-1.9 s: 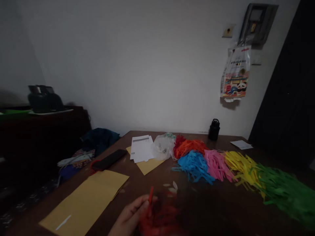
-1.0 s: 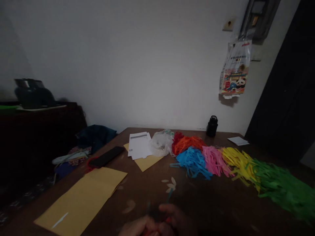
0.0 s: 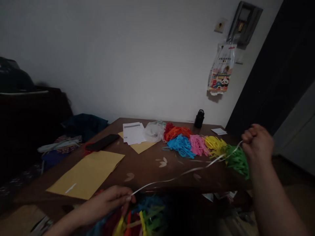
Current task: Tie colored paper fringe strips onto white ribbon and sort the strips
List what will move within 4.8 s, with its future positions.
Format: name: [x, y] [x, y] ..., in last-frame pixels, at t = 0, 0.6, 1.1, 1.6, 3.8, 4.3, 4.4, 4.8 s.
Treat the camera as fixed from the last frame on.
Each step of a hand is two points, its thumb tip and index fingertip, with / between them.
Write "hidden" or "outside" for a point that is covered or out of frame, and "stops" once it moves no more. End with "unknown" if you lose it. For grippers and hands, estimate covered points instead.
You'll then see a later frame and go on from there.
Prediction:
multicolored paper fringe tassel bunch: [135, 218] [149, 227] [149, 223] [154, 223] [154, 215] [141, 220] [140, 218] [143, 218]
white ribbon: [185, 173] [170, 184] [164, 181] [164, 184] hidden [170, 164] [161, 169] [169, 183]
left hand: [138, 197]/[137, 205] [185, 196]/[186, 187] [175, 186]/[172, 185] [177, 186]/[175, 185] [150, 181]/[153, 173] [141, 188]/[140, 200] [139, 183]/[137, 197] [152, 185]/[146, 201]

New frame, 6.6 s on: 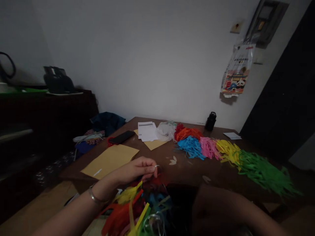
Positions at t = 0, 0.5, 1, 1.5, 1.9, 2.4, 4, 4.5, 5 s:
multicolored paper fringe tassel bunch: [140, 210] [144, 207] [152, 205] [155, 169] [153, 166] [157, 168] [169, 167] [170, 176] [173, 171]
white ribbon: [157, 167] [161, 174] [164, 163] [166, 175] [168, 186] [173, 185] [161, 181] [131, 162] [136, 159]
left hand: [157, 169]/[155, 179] [164, 178]/[157, 190] [162, 170]/[164, 173] [170, 189]/[168, 191] [160, 185]/[162, 182] [159, 184]/[157, 191] [160, 172]/[158, 181] unknown

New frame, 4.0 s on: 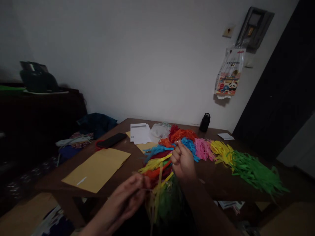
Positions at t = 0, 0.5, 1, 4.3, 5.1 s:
multicolored paper fringe tassel bunch: [161, 174] [163, 182] [166, 177] [156, 175] [157, 175]
white ribbon: [153, 190] [120, 169] [126, 166] [119, 185] [111, 190]
right hand: [178, 138]/[176, 145] [196, 139]/[198, 142] [200, 145]/[203, 150] [160, 163]/[160, 167] [164, 162]/[163, 165]

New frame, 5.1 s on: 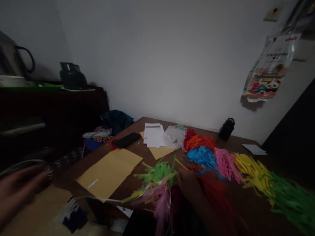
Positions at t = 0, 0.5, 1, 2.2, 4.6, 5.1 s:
multicolored paper fringe tassel bunch: [170, 190] [168, 190] [163, 192] [159, 201] [208, 188] [200, 191]
white ribbon: [121, 201] [143, 190] [126, 192] [84, 198] [119, 154] [128, 159]
right hand: [179, 174]/[178, 179] [182, 170]/[180, 177] [186, 167]/[183, 167] [165, 177]/[166, 191] [248, 150]/[247, 149] [237, 151]/[236, 150]

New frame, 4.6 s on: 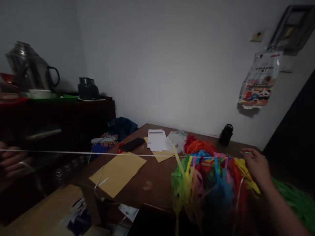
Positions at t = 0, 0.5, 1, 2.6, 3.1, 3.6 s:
multicolored paper fringe tassel bunch: [207, 187] [199, 189] [193, 194] [192, 199] [179, 200] [189, 194]
white ribbon: [128, 155] [136, 159] [183, 168] [186, 159] [194, 224] [198, 227]
right hand: [240, 151]/[241, 151] [230, 151]/[230, 152] [219, 158]/[219, 161] [222, 168]/[221, 174] outside outside

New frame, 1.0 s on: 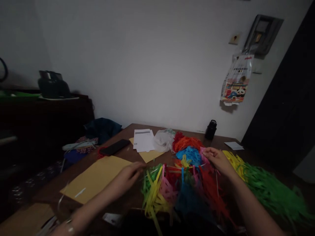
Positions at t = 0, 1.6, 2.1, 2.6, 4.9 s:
multicolored paper fringe tassel bunch: [180, 190] [178, 195] [166, 199] [176, 191] outside
white ribbon: [170, 167] [172, 157] [181, 219] [185, 221] [189, 234]
left hand: [141, 171]/[147, 169] [150, 166]/[152, 166] unknown
right hand: [203, 152]/[204, 155] [206, 162]/[205, 168] outside outside [241, 232]/[230, 222]

